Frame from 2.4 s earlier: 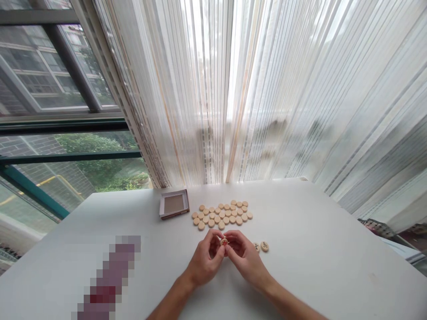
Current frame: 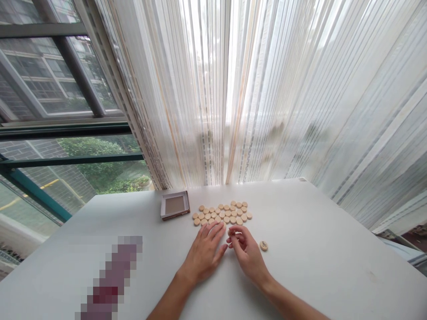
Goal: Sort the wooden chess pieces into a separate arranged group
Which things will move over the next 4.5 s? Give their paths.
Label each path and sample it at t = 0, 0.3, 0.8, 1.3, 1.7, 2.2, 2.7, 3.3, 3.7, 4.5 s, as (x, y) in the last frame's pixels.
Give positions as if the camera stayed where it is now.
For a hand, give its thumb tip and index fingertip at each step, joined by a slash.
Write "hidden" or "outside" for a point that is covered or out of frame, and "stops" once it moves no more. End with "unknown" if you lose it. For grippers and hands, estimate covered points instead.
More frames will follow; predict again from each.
round wooden chess piece with red character: (231, 238) (230, 237) (226, 236) (222, 239) (251, 249) (259, 259) (259, 260) (259, 260) (259, 260) hidden
round wooden chess piece with red character: (250, 215) (250, 215) (250, 215) (250, 215) (250, 215) (250, 215) (250, 215) (250, 215) (251, 216) (225, 246)
left hand: (225, 245)/(230, 228) (221, 241)/(225, 224) (223, 241)/(226, 233) (222, 240)/(222, 239) (220, 238)/(222, 242) (221, 238)/(222, 242) (221, 238)/(222, 242) (221, 238)/(223, 242) (220, 238)/(222, 242) (225, 242)/(225, 242)
right hand: (231, 235)/(230, 230) (228, 237)/(228, 232) (227, 239)/(226, 234) (223, 244)/(220, 238) (252, 248)/(253, 248) (258, 254)/(262, 261) (265, 248)/(265, 253) (265, 236)/(261, 237) (249, 216)/(248, 215) (227, 237)/(224, 241)

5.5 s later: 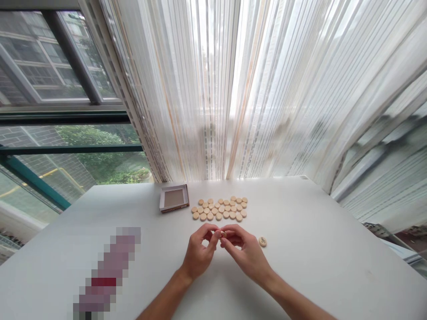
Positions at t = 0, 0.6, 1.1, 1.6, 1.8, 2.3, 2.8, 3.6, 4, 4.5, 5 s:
left hand: (219, 232)/(221, 233) (225, 240)/(227, 229) (225, 241)/(227, 230) (224, 237)/(223, 236) (224, 237)/(225, 234) (227, 242)/(227, 232) (230, 246)/(229, 237) (226, 237)/(225, 238) (226, 240)/(225, 235) (230, 247)/(228, 240) (226, 238)/(224, 237)
right hand: (222, 237)/(221, 232) (230, 240)/(225, 230) (231, 242)/(225, 232) (229, 245)/(222, 237) (230, 244)/(224, 235) (231, 241)/(226, 232) (231, 237)/(229, 239) (228, 246)/(225, 239) (231, 241)/(225, 234) (230, 238)/(229, 241) (228, 247)/(224, 238)

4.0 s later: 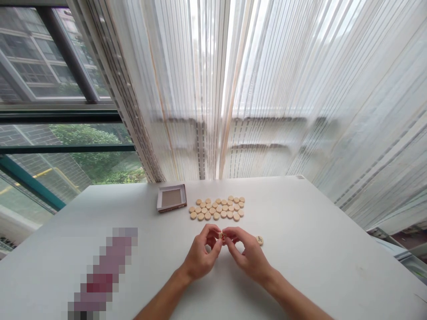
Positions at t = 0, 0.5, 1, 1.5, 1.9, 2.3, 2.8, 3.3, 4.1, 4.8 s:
round wooden chess piece with red character: (221, 236) (223, 240) (223, 239) (226, 236) (254, 215) (251, 222) (249, 228) (247, 232) stops
left hand: (223, 240)/(222, 235) (227, 247)/(225, 239) (223, 237)/(221, 237) (223, 238)/(223, 233) (219, 237)/(222, 234) (220, 238)/(223, 236) (255, 299)/(261, 259) (245, 274)/(251, 250) (230, 250)/(235, 245) (252, 290)/(257, 258)
right hand: (228, 240)/(222, 234) (227, 238)/(226, 240) (225, 246)/(221, 238) (228, 238)/(226, 236) (253, 213)/(255, 213) (251, 221)/(250, 221) (249, 223)/(248, 225) (247, 226)/(246, 229) (247, 227)/(247, 226) (250, 219)/(248, 223)

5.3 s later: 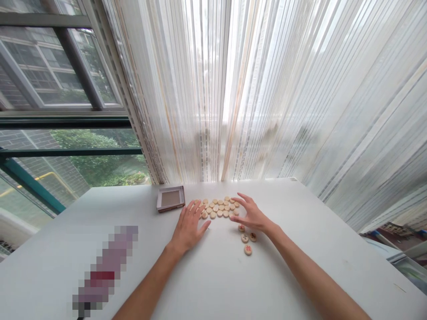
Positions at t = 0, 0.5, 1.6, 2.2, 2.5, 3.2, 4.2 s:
round wooden chess piece with black character: hidden hidden hidden (245, 198) (224, 221) (217, 235) (218, 231)
left hand: (207, 220)/(206, 205) (216, 213)/(215, 200) (230, 211)/(230, 197) (226, 218)/(228, 216) (221, 222)/(222, 218) (216, 228)/(216, 234) (218, 232)/(218, 231)
right hand: (232, 218)/(231, 199) (221, 215)/(218, 196) (243, 204)/(236, 196) (244, 197)/(242, 198) (227, 220)/(225, 222) (216, 237)/(215, 235) (219, 235)/(216, 230)

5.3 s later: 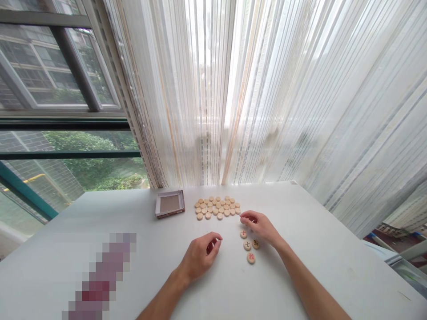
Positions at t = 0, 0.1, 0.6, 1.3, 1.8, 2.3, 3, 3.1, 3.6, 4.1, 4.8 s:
round wooden chess piece with black character: (242, 220) (240, 222) (236, 242) (236, 243) (238, 249) (240, 247) stops
round wooden chess piece with red character: (238, 211) (238, 211) (238, 211) (238, 211) (238, 211) (238, 210) (246, 211) (241, 215) (224, 241) (224, 241) (223, 237)
left hand: (219, 242)/(223, 242) (220, 242)/(223, 243) (220, 242)/(224, 244) (220, 242)/(223, 243) (234, 258)/(240, 250) (240, 274)/(248, 250) (237, 265)/(242, 247) (230, 253)/(235, 239) (226, 243)/(227, 242) (224, 240)/(225, 237) (224, 240)/(225, 233)
right hand: (242, 218)/(240, 218) (241, 221)/(238, 221) (237, 242)/(236, 244) (235, 242)/(233, 244) (246, 217)/(242, 216) (251, 218)/(237, 209) (248, 212)/(244, 211) (245, 215)/(240, 212) (227, 239)/(226, 241) (225, 244)/(224, 241) (226, 242)/(223, 234)

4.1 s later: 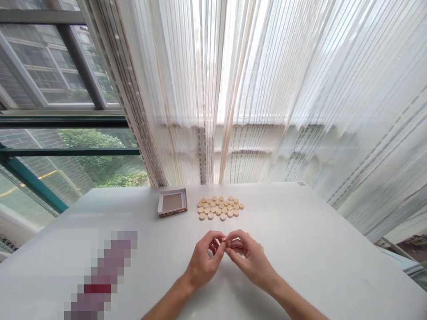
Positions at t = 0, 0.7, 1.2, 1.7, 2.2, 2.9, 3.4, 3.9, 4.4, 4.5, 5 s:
round wooden chess piece with red character: (226, 244) (225, 239) (249, 217) (255, 216) (240, 232) (240, 236) stops
round wooden chess piece: (241, 206) (241, 206) (241, 206) (241, 206) (241, 206) (241, 206) (241, 206) (241, 206) (241, 206) (241, 206) (249, 211)
left hand: (226, 243)/(227, 239) (225, 243)/(227, 235) (226, 247)/(228, 242) (240, 281)/(248, 252) (238, 276)/(245, 251) (238, 268)/(243, 241) (241, 267)/(243, 237) (241, 267)/(244, 237) (241, 266)/(244, 238) (241, 266)/(243, 237) (232, 254)/(237, 240)
right hand: (227, 247)/(226, 243) (228, 245)/(225, 236) (250, 220)/(247, 214) (255, 214)/(257, 210) (240, 229)/(237, 230) (242, 228)/(239, 230) (247, 231)/(245, 233) (247, 231)/(245, 231) (250, 215)/(245, 208) (246, 211)/(241, 203) (249, 212)/(247, 209)

